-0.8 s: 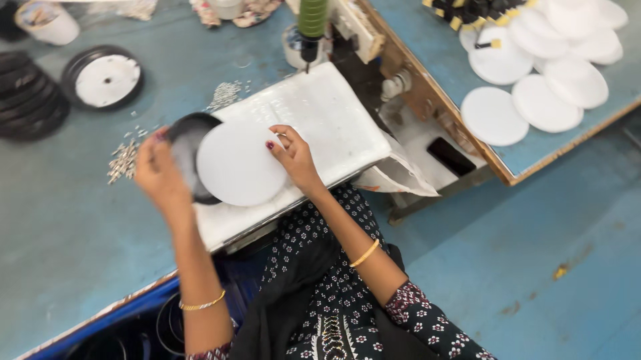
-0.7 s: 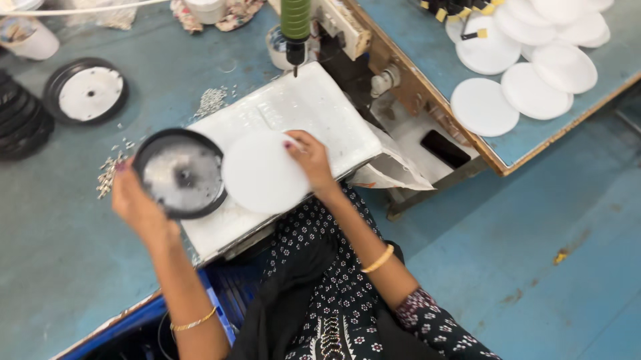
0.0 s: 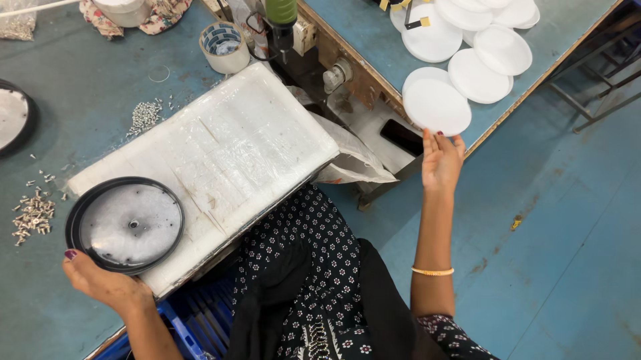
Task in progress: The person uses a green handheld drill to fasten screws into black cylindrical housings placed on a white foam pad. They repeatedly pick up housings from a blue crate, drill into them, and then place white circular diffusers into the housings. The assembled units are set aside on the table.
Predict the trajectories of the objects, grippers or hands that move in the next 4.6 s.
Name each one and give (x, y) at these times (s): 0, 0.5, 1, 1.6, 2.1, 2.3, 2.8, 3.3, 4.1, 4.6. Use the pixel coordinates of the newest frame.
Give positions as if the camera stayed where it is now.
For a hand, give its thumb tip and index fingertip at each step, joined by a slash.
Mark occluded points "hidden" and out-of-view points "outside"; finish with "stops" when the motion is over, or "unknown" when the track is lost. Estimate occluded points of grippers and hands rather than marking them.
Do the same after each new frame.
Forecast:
white circular diffuser: (438, 107) (435, 94) (431, 92) (436, 85) (476, 77) (467, 91) (445, 97) (440, 89) (449, 91) (436, 77)
white circular diffuser: (433, 93) hidden hidden hidden (510, 63) (449, 98) (449, 98) (449, 98) hidden hidden
left hand: (69, 256)/(81, 242) (77, 252)/(86, 242) (78, 252)/(87, 244) (76, 253)/(86, 242) (78, 253)/(88, 244) (80, 251)/(87, 243) (80, 252)/(84, 241) (82, 250)/(85, 241) stops
right hand: (441, 135)/(452, 129) (442, 121)/(455, 124) (409, 125)/(435, 96) (441, 113)/(456, 98) (506, 95)/(505, 91) (491, 110)/(482, 113) (462, 126)/(461, 127) (432, 123)/(450, 111) (441, 123)/(462, 114) (427, 109)/(449, 100)

